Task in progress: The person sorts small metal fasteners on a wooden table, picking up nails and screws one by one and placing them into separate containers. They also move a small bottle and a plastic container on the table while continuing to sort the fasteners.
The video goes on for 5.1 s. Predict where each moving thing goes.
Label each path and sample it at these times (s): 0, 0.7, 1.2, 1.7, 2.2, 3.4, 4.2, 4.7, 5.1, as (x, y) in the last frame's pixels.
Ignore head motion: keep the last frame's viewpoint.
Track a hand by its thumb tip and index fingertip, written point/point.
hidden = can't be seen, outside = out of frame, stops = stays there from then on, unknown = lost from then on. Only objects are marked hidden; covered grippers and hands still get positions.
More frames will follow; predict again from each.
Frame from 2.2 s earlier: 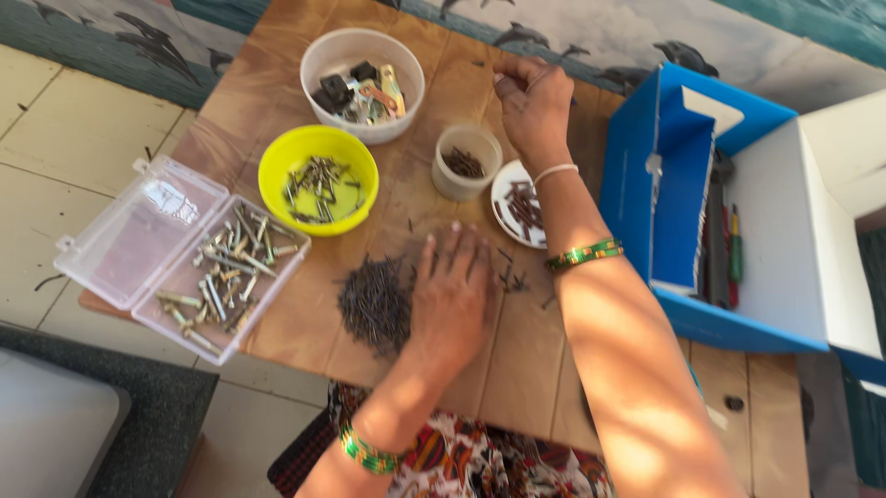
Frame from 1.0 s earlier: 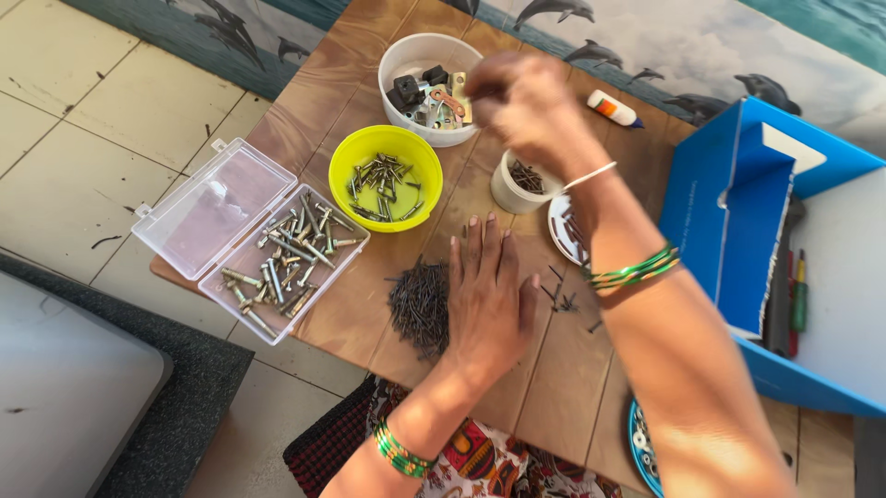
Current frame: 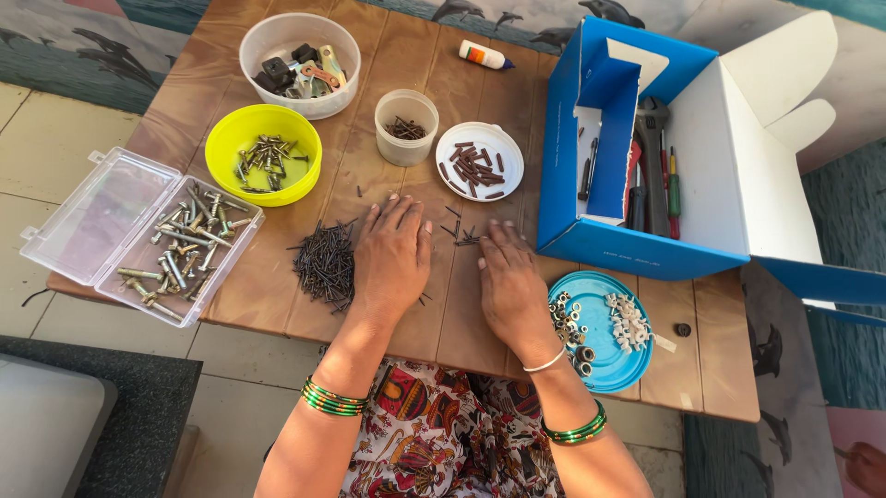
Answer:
small translucent plastic cup of nails: (406, 126) (406, 126) (406, 126) (406, 126) (390, 104) (385, 92) stops
pile of small black nails: (327, 263) (327, 263) (370, 259) (352, 258) (362, 261) (374, 255) (406, 255) (431, 247) (449, 242)
left hand: (425, 225)/(417, 204) (423, 216)/(419, 196) (334, 203)/(335, 191) (367, 318)/(301, 226) (392, 297)/(329, 201) (401, 291)/(342, 194) (411, 229)/(369, 183) (477, 210)/(458, 181) (459, 164)/(461, 151)
right hand: (486, 259)/(487, 237) (460, 265)/(483, 223) (424, 264)/(421, 230) (419, 321)/(450, 236) (375, 179)/(392, 149) (441, 217)/(450, 213) (393, 324)/(431, 236) (421, 295)/(444, 223) (427, 255)/(466, 197)

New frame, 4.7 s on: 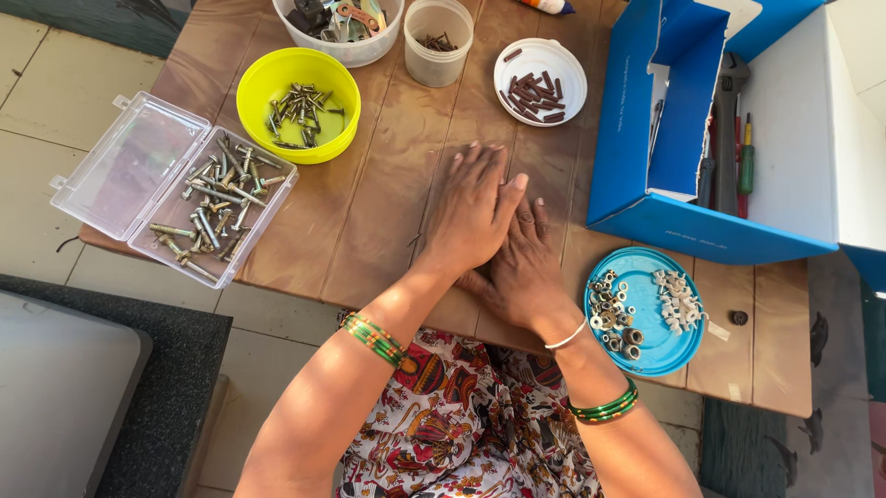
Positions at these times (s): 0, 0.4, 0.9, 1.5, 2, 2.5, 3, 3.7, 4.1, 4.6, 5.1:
pile of small black nails: (467, 223) (486, 218) (484, 192) (483, 173) (499, 168) (499, 168) (501, 168) (501, 167) (501, 167) (509, 165) (513, 161)
left hand: (520, 184)/(499, 150) (503, 131)/(503, 115) (363, 190)/(375, 157) (417, 212)/(407, 176) (428, 223)/(416, 187) (432, 228)/(419, 193) (435, 238)/(425, 197) (431, 231)/(424, 197) (421, 220)/(391, 174) (503, 236)/(493, 178) (479, 222)/(461, 188)
right hand: (453, 274)/(481, 197) (461, 231)/(507, 168) (410, 346)/(403, 270) (417, 261)/(433, 185) (478, 258)/(490, 203) (462, 291)/(479, 233) (491, 240)/(499, 204) (514, 239)/(508, 211) (471, 257)/(478, 229) (511, 236)/(515, 208) (511, 226)/(527, 185)

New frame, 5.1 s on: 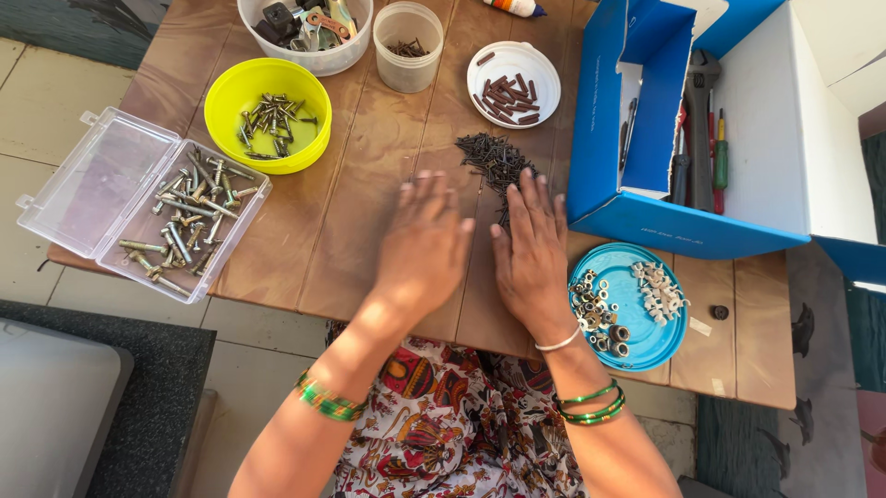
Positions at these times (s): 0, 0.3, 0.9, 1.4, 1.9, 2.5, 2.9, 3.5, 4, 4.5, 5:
left hand: (466, 223)/(447, 190) (424, 235)/(411, 203) (413, 231)/(410, 208) (382, 233)/(378, 209) (367, 246)/(356, 223) (374, 260)/(361, 235) (370, 264)/(360, 230) (363, 267)/(346, 217) (364, 269)/(354, 224) (363, 268)/(353, 225) (356, 272)/(340, 231)
right hand: (498, 227)/(513, 185) (479, 240)/(465, 214) (490, 242)/(476, 218) (482, 265)/(466, 247) (462, 277)/(449, 259) (434, 288)/(431, 260) (390, 302)/(380, 256) (377, 280)/(358, 232) (471, 255)/(460, 225) (490, 264)/(475, 237) (485, 270)/(471, 243)

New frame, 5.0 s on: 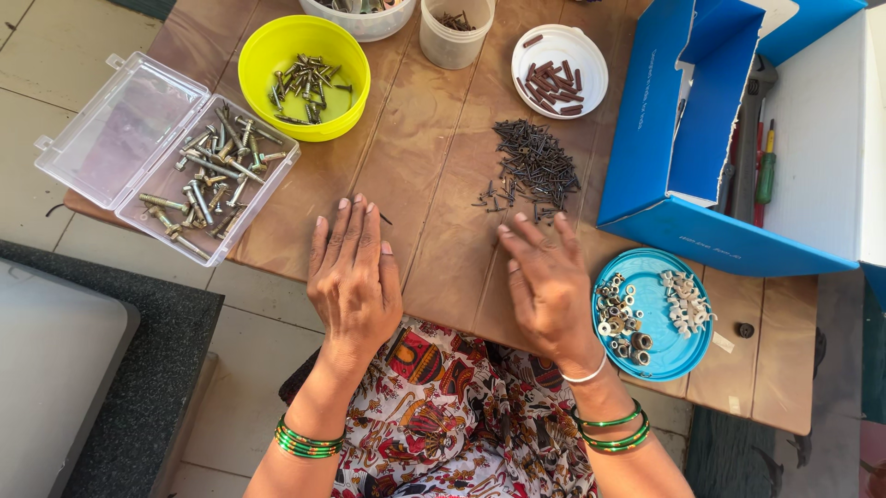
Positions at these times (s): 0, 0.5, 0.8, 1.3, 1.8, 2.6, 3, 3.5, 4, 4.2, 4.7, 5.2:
left hand: (382, 248)/(369, 204) (379, 255)/(369, 217) (384, 262)/(370, 222) (381, 263)/(370, 222) (390, 262)/(369, 218) (364, 195)/(355, 158) (334, 201)/(335, 174) (302, 207)/(302, 177) (305, 211)/(306, 180) (302, 210)/(303, 178) (299, 210)/(304, 180) (313, 210)/(316, 182)
right hand: (514, 260)/(504, 231) (464, 278)/(473, 227) (424, 325)/(448, 244) (403, 281)/(403, 221) (491, 272)/(478, 247) (489, 269)/(472, 241) (502, 267)/(484, 238) (529, 262)/(512, 244) (498, 268)/(493, 257) (497, 278)/(482, 264) (385, 304)/(397, 218) (516, 228)/(516, 188)

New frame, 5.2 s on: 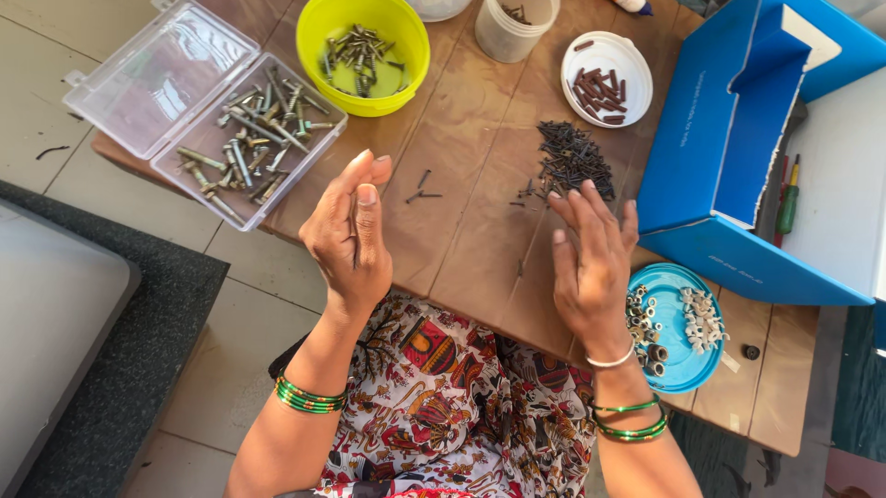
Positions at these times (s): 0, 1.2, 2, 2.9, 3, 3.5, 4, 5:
left hand: (365, 185)/(369, 157) (383, 181)/(384, 160) (383, 180)/(383, 161) (381, 181)/(383, 160) (382, 181)/(383, 160) (378, 181)/(380, 159) (378, 181)/(381, 160) (484, 235)/(474, 175)
right hand: (554, 231)/(562, 191) (553, 246)/(559, 210) (547, 242)/(559, 202) (546, 252)/(539, 228) (542, 252)/(532, 234) (477, 255)/(471, 222) (543, 236)/(544, 205) (505, 235)/(496, 193)

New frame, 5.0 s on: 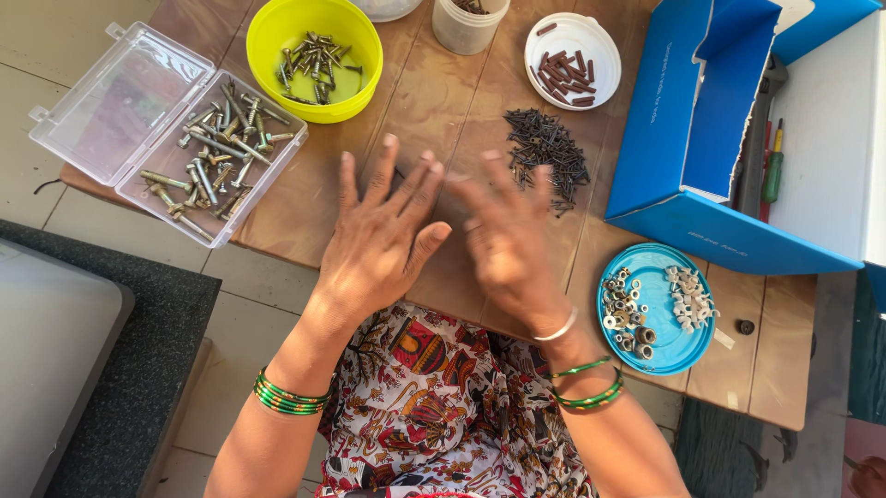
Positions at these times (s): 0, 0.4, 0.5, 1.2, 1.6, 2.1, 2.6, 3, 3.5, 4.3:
left hand: (451, 228)/(438, 168) (450, 228)/(414, 168) (440, 219)/(403, 168) (314, 189)/(334, 158) (321, 187)/(332, 158) (330, 186)/(335, 159) (338, 183)/(340, 159) stops
right hand: (477, 226)/(462, 184) (504, 224)/(486, 187) (508, 231)/(488, 207) (504, 266)/(490, 255) (538, 228)/(534, 198) (525, 233)/(512, 208) (487, 206)/(469, 172) (481, 219)/(455, 192) (496, 214)/(475, 196) (476, 221)/(448, 182)

